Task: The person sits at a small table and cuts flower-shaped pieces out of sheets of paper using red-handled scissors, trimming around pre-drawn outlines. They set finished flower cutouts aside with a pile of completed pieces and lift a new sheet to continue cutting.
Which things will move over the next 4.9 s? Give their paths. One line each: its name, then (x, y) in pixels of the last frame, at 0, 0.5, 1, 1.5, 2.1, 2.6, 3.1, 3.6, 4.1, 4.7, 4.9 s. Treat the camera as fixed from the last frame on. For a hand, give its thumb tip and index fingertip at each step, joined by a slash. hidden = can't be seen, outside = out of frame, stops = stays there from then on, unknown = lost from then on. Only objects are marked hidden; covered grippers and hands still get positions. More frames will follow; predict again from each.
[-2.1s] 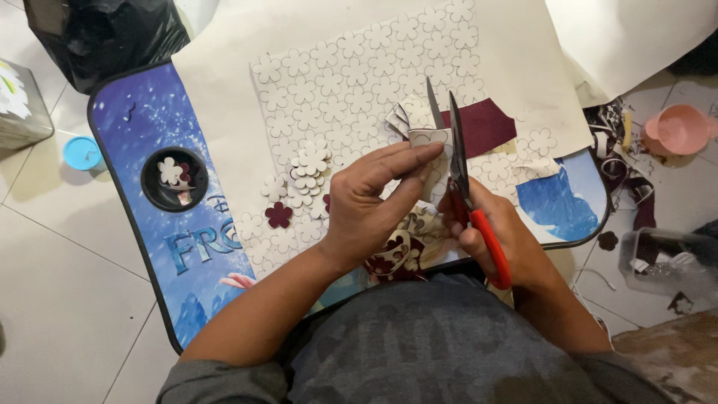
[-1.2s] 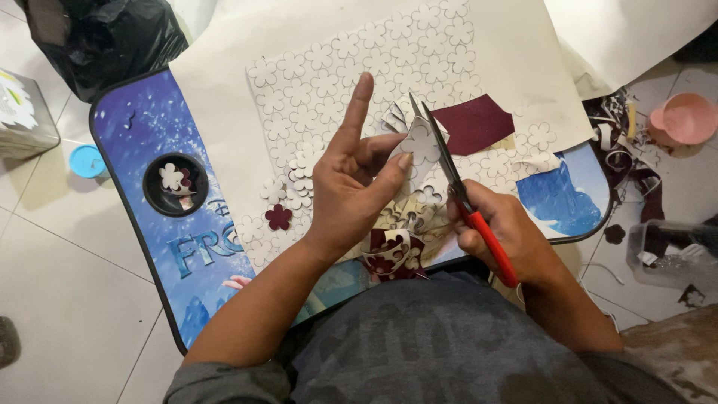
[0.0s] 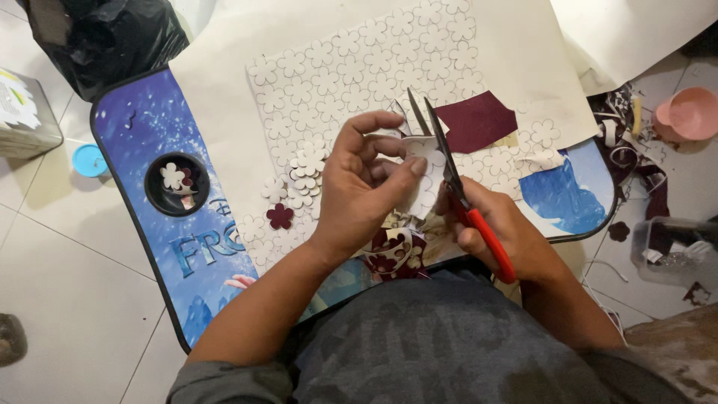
red-handled scissors: (455, 189) (456, 196) (464, 193) (463, 190) (472, 188) (476, 187) (470, 196) (463, 195) (460, 199) (458, 188) (461, 188)
small paper strip with flower outlines: (424, 174) (421, 185) (459, 181) (460, 180) (460, 194) (462, 196) (447, 191) (427, 180) (408, 163) (400, 133) (404, 137)
left hand: (414, 163)/(399, 122) (421, 164)/(417, 156) (439, 175)/(436, 176) (443, 175)/(440, 176) (445, 177)/(444, 155) (449, 176)/(448, 157) (436, 174)/(425, 129) (426, 165)/(412, 118) (419, 154)/(397, 101) (413, 148)/(339, 89) (420, 151)/(350, 84)
right hand: (469, 236)/(442, 213) (470, 242)/(439, 217) (471, 242)/(444, 219) (470, 242)/(448, 214) (485, 246)/(445, 192) (482, 248)/(446, 190) (484, 246)/(445, 197) (483, 251)/(457, 229) (479, 253)/(465, 236) (463, 232)/(440, 214) (471, 233)/(439, 209)

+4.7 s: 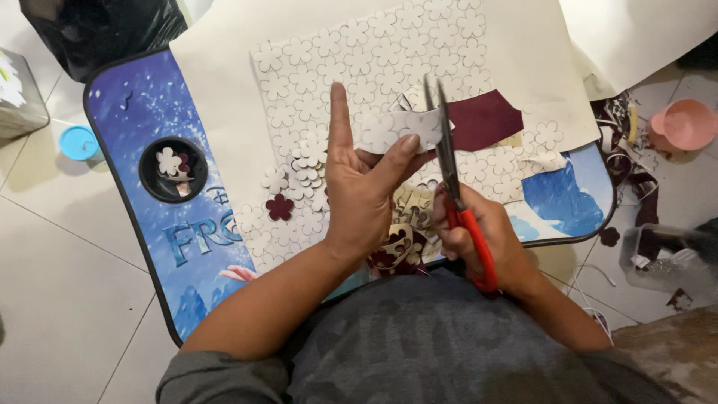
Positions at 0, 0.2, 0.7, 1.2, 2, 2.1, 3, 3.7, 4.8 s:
small paper strip with flower outlines: (397, 131) (401, 136) (408, 144) (406, 142) (403, 126) (403, 125) (401, 123) (417, 159) (434, 170)
left hand: (410, 147)/(337, 85) (417, 151)/(348, 80) (423, 155)/(354, 76) (423, 156)/(354, 73) (413, 149)/(341, 66) (410, 148)/(337, 64) (412, 142)/(346, 58) (427, 154)/(426, 135) (439, 169)/(435, 150)
right hand: (458, 232)/(434, 214) (466, 235)/(433, 209) (473, 238)/(436, 204) (470, 244)/(438, 205) (469, 243)/(451, 225) (468, 244)/(453, 228) (461, 242)/(447, 227) (481, 242)/(439, 208) (473, 240)/(447, 212)

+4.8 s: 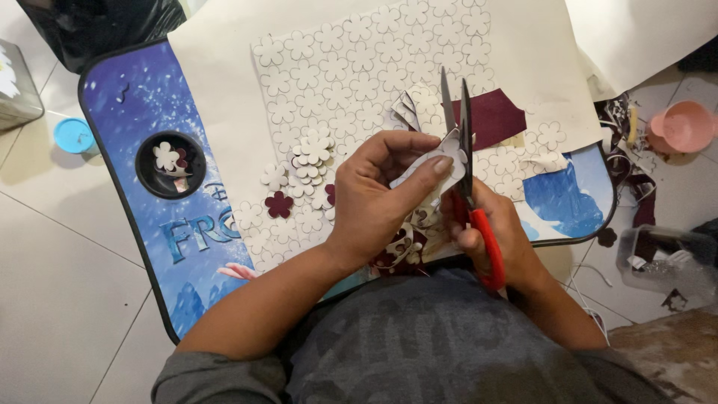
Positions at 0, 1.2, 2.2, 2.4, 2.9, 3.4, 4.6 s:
red-handled scissors: (467, 186) (470, 189) (457, 184) (460, 177) (446, 181) (457, 183) (450, 187)
small paper strip with flower outlines: (434, 168) (427, 169) (405, 140) (415, 127) (400, 115) (411, 124) (424, 126)
left hand: (439, 167)/(436, 148) (437, 167)/(433, 135) (414, 145)/(342, 75) (422, 150)/(325, 98) (413, 139)/(377, 76) (425, 155)/(380, 82) (416, 149)/(368, 72)
right hand: (471, 238)/(445, 210) (483, 242)/(451, 211) (469, 235)/(443, 223) (471, 225)/(434, 207) (452, 227)/(424, 211) (469, 238)/(430, 203) (468, 235)/(427, 217)

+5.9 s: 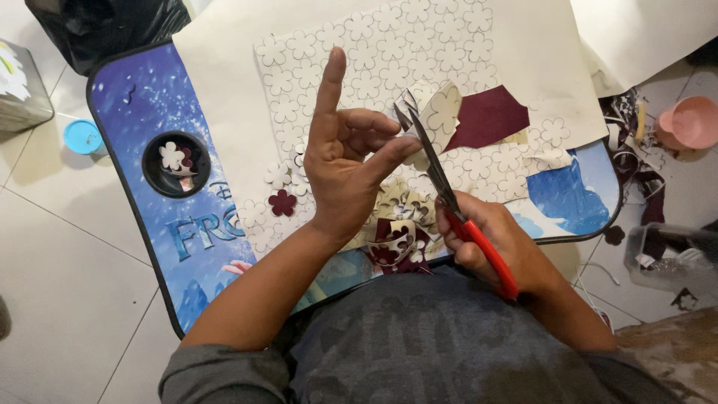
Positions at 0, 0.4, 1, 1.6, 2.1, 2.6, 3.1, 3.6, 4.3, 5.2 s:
red-handled scissors: (447, 195) (447, 195) (461, 189) (466, 186) (465, 184) (461, 186) (464, 189) (462, 188) (458, 190) (466, 190)
small paper strip with flower outlines: (436, 119) (435, 117) (430, 123) (424, 146) (421, 145) (413, 138) (417, 128) (425, 131) (430, 127) (450, 135)
left hand: (411, 145)/(336, 65) (411, 142)/(345, 66) (431, 156)/(390, 77) (446, 167)/(428, 112) (445, 167)/(430, 118) (436, 159)/(422, 113) (434, 157)/(416, 102) (434, 165)/(415, 95) (424, 153)/(401, 84) (438, 170)/(410, 94)
right hand: (471, 251)/(448, 237) (470, 247)/(448, 234) (485, 238)/(435, 212) (475, 239)/(445, 213) (471, 242)/(446, 208) (467, 241)/(450, 218) (477, 242)/(440, 208) (478, 240)/(442, 206) (470, 241)/(455, 225) (483, 243)/(442, 201)

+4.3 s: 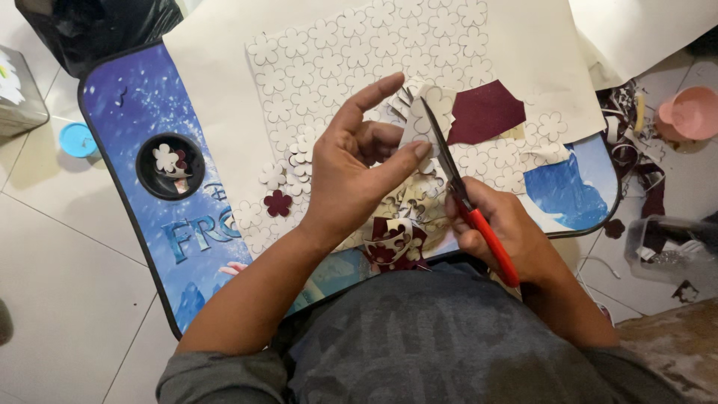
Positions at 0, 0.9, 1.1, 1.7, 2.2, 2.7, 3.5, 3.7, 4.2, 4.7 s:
small paper strip with flower outlines: (426, 123) (447, 131) (448, 128) (456, 137) (453, 148) (451, 138) (434, 124) (437, 125) (434, 129) (451, 145)
left hand: (421, 150)/(396, 80) (435, 166)/(406, 90) (433, 163)/(400, 81) (418, 154)/(381, 70) (409, 145)/(365, 60) (409, 145)/(379, 75) (432, 157)/(434, 160) (436, 161)/(434, 163) (430, 152)/(431, 150) (441, 166)/(435, 145)
right hand: (469, 238)/(455, 221) (483, 239)/(440, 198) (488, 242)/(444, 202) (482, 243)/(455, 219) (475, 247)/(455, 228) (474, 242)/(453, 225) (482, 234)/(444, 205) (481, 237)/(445, 203) (470, 239)/(451, 214) (482, 239)/(440, 201)

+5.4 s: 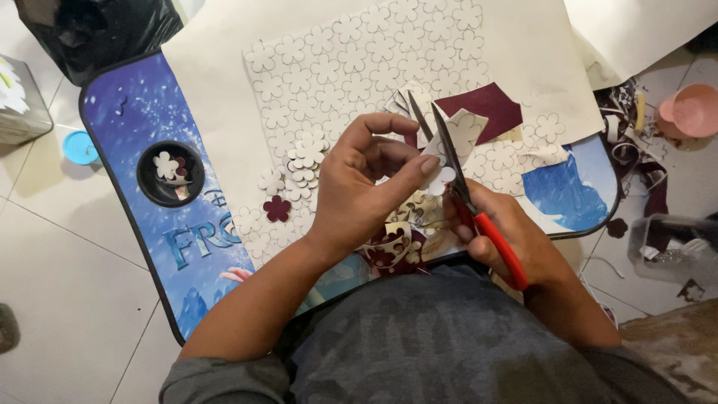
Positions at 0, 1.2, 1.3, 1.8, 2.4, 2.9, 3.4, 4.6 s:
small paper strip with flower outlines: (453, 144) (447, 147) (450, 154) (447, 156) (426, 147) (416, 146) (421, 148) (451, 138)
left hand: (427, 165)/(414, 131) (429, 158)/(409, 111) (430, 164)/(411, 114) (426, 161)/(401, 100) (415, 151)/(381, 89) (406, 143)/(371, 83) (411, 147)/(383, 91) (437, 159)/(437, 161)
right hand: (485, 246)/(450, 221) (477, 242)/(449, 212) (480, 240)/(443, 201) (482, 242)/(452, 215) (476, 244)/(456, 227) (476, 247)/(458, 234) (475, 241)/(449, 226) (474, 235)/(447, 216)

